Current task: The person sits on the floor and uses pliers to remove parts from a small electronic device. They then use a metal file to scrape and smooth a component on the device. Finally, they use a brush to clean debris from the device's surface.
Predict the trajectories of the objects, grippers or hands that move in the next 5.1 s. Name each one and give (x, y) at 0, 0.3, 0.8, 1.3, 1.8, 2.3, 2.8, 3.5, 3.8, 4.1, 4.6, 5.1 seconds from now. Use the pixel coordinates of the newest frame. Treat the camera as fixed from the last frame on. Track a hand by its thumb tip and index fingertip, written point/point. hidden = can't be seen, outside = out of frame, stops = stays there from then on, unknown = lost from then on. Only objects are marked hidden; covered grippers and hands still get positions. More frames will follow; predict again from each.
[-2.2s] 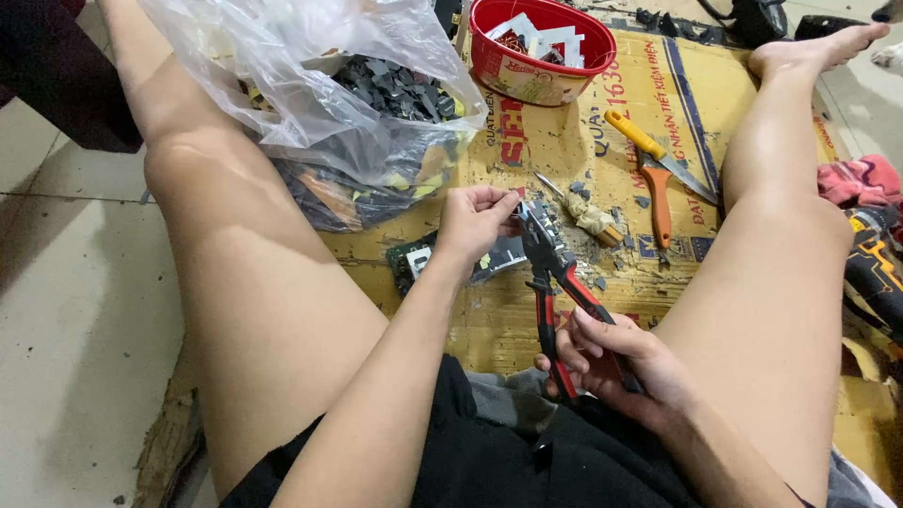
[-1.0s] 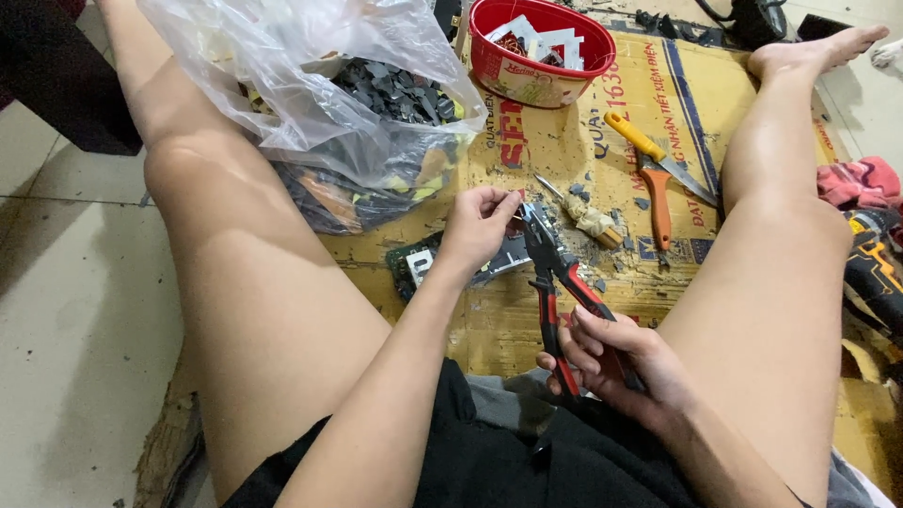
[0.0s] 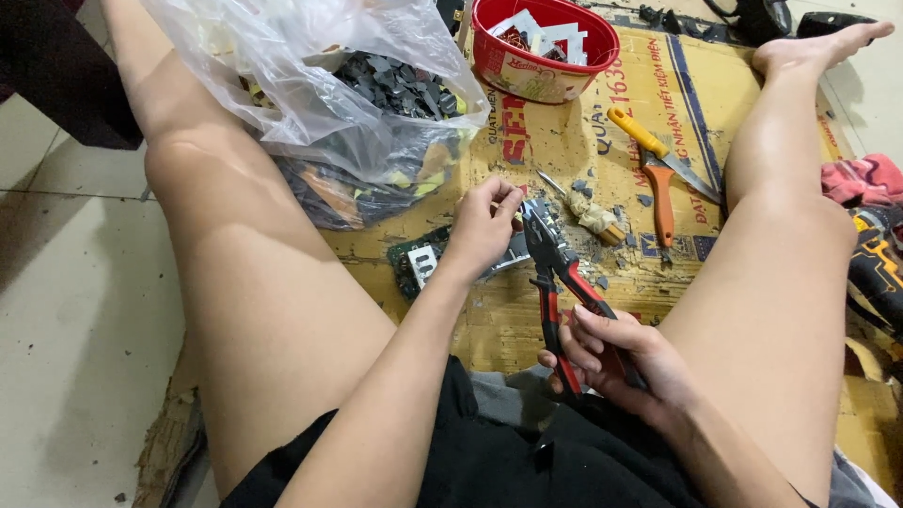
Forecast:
red and black pliers: (562, 285) (563, 287) (560, 289) (557, 290) (564, 288) (661, 159) (632, 63) (663, 239) (652, 251) (689, 187) (708, 177) (708, 177)
left hand: (518, 194)/(517, 208) (516, 196)/(517, 207) (514, 197)/(516, 209) (513, 194)/(514, 212) (513, 184)/(527, 200) (515, 201)/(524, 223) (516, 204)/(521, 222) (520, 220)/(524, 225) (481, 208)/(482, 206) (547, 260)/(506, 205) (537, 273)/(512, 208) (547, 265)/(508, 216)
right hand: (585, 304)/(603, 342) (581, 308)/(602, 342) (581, 309)/(601, 344) (578, 313)/(595, 354) (582, 306)/(600, 349) (634, 174)/(650, 222) (620, 65)/(601, 85) (642, 241)/(611, 264) (601, 279)/(616, 302) (652, 213)/(661, 221) (586, 214)/(592, 209) (584, 214)/(601, 212)

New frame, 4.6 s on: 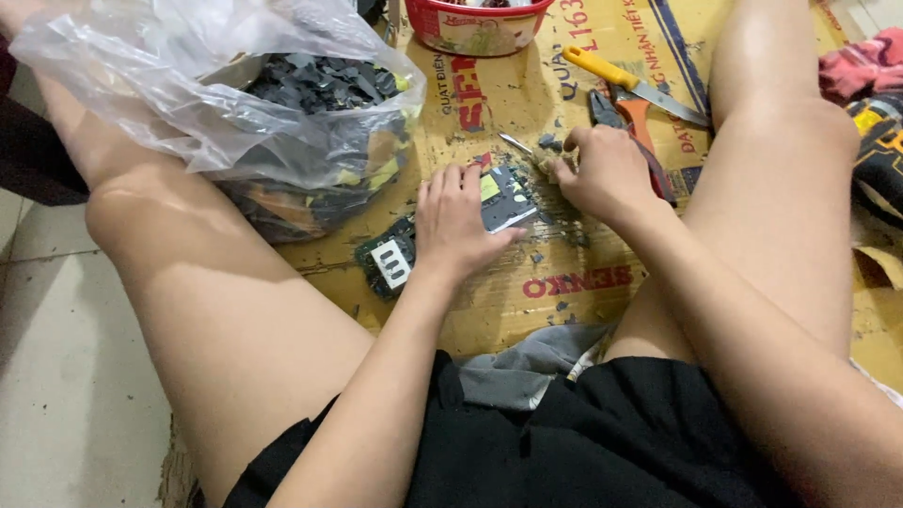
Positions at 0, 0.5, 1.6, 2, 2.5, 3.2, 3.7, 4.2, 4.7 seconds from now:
metal tool with wrapped handle: (550, 164) (553, 149) (550, 164) (554, 166) (552, 167) (548, 177) (628, 222) (629, 271) (629, 281)
gray-coated circuit board: (446, 230) (448, 228) (442, 232) (443, 233) (444, 233) (455, 236) (456, 250) (458, 261) (459, 265)
left hand: (519, 234)/(480, 171) (526, 224)/(478, 181) (503, 229)/(476, 178) (508, 233)/(476, 179) (507, 232)/(473, 178) (512, 230)/(488, 178) (527, 287)/(506, 212) (531, 297)/(516, 227) (539, 298)/(518, 236)
right hand: (563, 161)/(569, 153) (559, 162)/(579, 155) (546, 174)/(554, 183) (548, 176)/(551, 180) (539, 173)/(547, 178) (538, 176)/(545, 186) (608, 230)/(618, 226) (601, 286)/(601, 268) (596, 293)/(589, 275)

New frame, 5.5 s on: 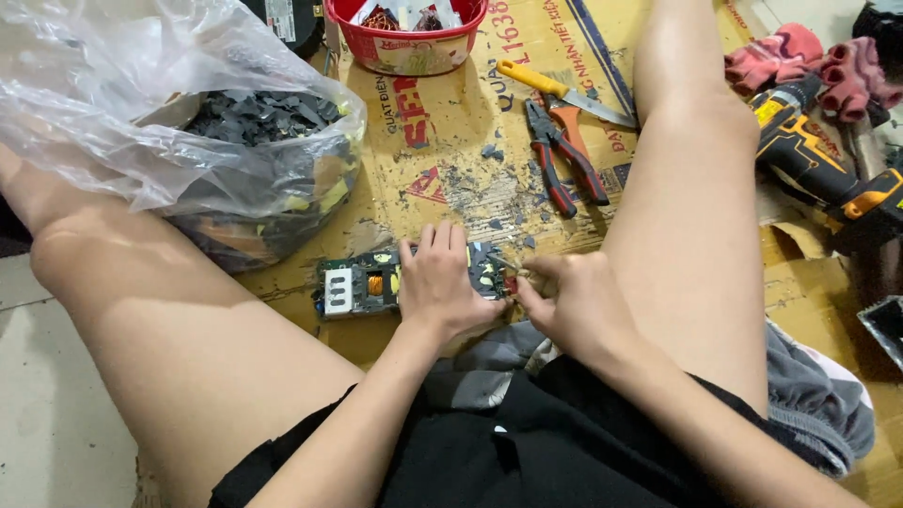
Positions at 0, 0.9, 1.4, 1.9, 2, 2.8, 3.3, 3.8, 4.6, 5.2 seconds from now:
metal tool with wrapped handle: (531, 278) (562, 245) (546, 262) (524, 263) (515, 264) (507, 265) (510, 259) (511, 269) (524, 264) (519, 270)
left hand: (504, 299)/(462, 246) (502, 324)/(465, 263) (500, 287)/(454, 232) (495, 284)/(452, 238) (493, 282)/(454, 238) (491, 272)/(452, 232) (492, 275)/(453, 233) (494, 273)/(451, 229) (495, 275)/(451, 227) (473, 242)/(476, 233)
right hand: (519, 285)/(520, 282) (544, 249)/(549, 238) (537, 263)/(533, 262) (511, 266)/(517, 265) (504, 272)/(517, 280) (492, 268)/(508, 275) (497, 264)/(510, 265) (510, 272)/(509, 254) (515, 271)/(515, 260) (512, 277)/(516, 262)

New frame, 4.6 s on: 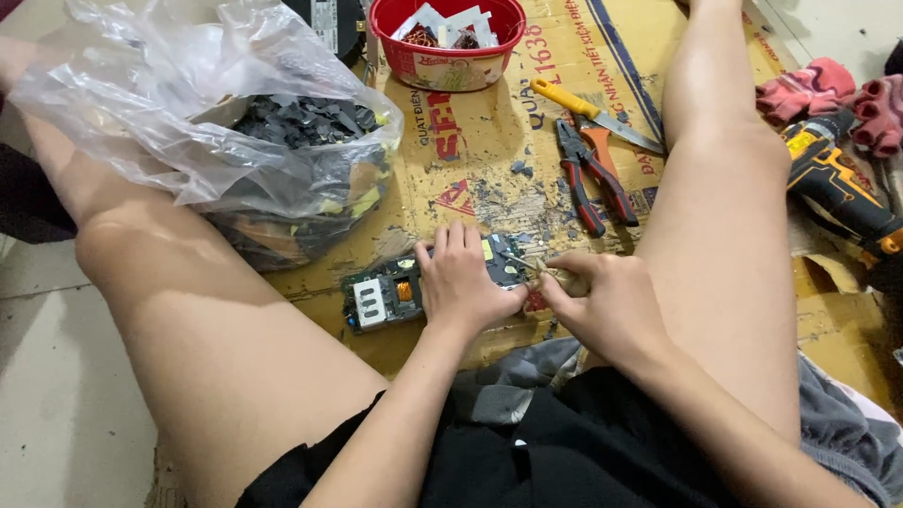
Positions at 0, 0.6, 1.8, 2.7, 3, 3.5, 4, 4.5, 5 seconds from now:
left hand: (519, 286)/(478, 237) (499, 252)/(502, 243) (502, 236)/(502, 239) (510, 248)/(508, 247) (510, 250)/(508, 249) (508, 250)/(504, 247) (508, 247)/(499, 246) (507, 245)/(502, 245) (499, 223)/(497, 229)

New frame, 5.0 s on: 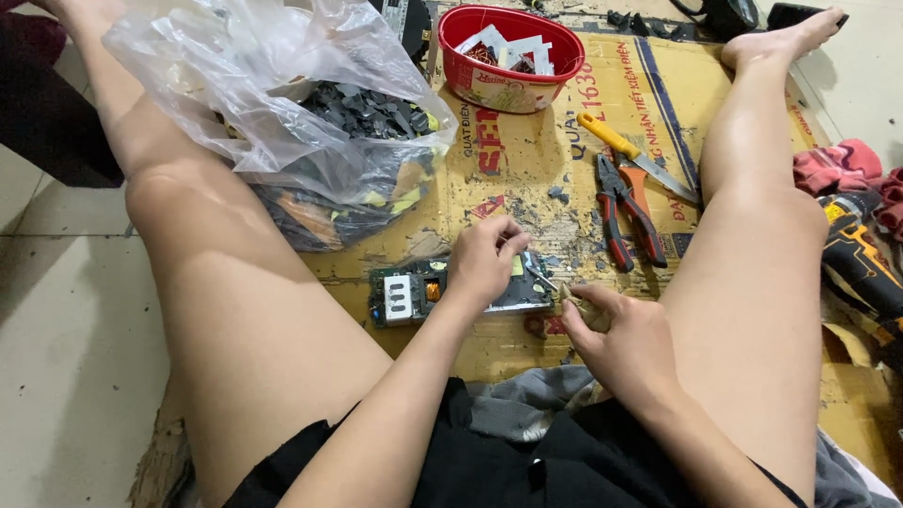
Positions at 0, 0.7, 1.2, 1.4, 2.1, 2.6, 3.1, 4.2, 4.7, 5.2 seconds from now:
metal tool with wrapped handle: (571, 299) (571, 297) (568, 301) (567, 301) (566, 303) (565, 304) (565, 303) (571, 311) (562, 314) (558, 321)
left hand: (528, 238)/(524, 244) (504, 222)/(505, 215) (419, 165)/(426, 155) (372, 159)/(372, 150) (371, 150)/(356, 116) (377, 162)/(361, 149) (553, 330)/(505, 241) (510, 322)/(491, 265) (508, 317)/(493, 261) (508, 312)/(494, 255)
right hand: (566, 308)/(569, 296) (564, 307)/(569, 296) (561, 311)/(564, 297) (561, 311)/(566, 299) (560, 313)/(561, 299) (559, 314)/(562, 300) (557, 320)/(568, 299) (556, 320)/(555, 307) (551, 317)/(557, 310) (545, 324)/(553, 314)

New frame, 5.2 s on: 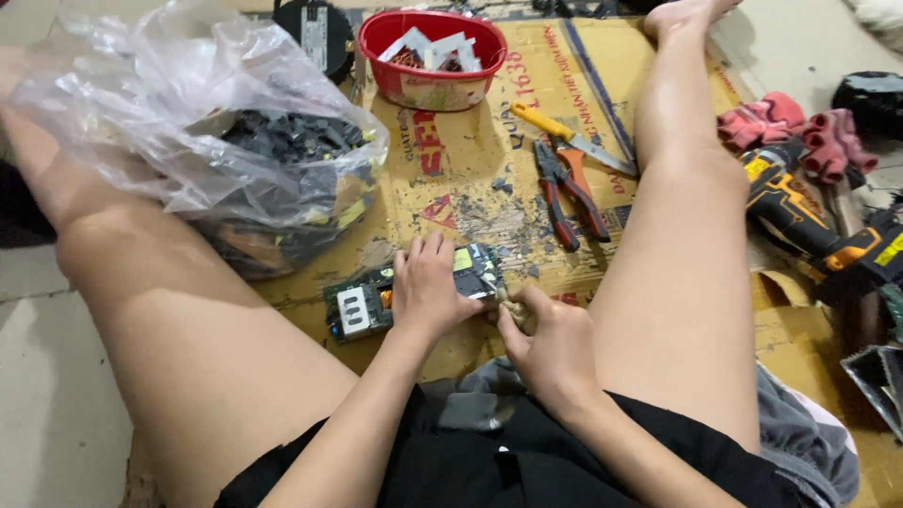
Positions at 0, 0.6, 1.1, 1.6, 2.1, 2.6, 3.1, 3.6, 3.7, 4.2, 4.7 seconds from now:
metal tool with wrapped handle: (516, 310) (525, 303) (523, 297) stops
left hand: (473, 306)/(453, 252) (484, 272)/(479, 242) (487, 263)/(487, 257) (490, 262)/(489, 257) (489, 261)/(489, 256) (490, 259)/(489, 257) (490, 252)/(487, 255) (471, 219)/(473, 235) (448, 203)/(454, 212) (341, 117)/(360, 122) (332, 124)/(296, 142)
right hand: (504, 315)/(511, 304) (506, 299)/(512, 292) (505, 301)/(513, 292) (506, 300)/(511, 290) (505, 300)/(514, 292) (506, 301)/(512, 292) (505, 299)/(512, 291) (504, 299)/(514, 291) (503, 299)/(513, 293) (505, 296)/(515, 288) (509, 293)/(513, 293)

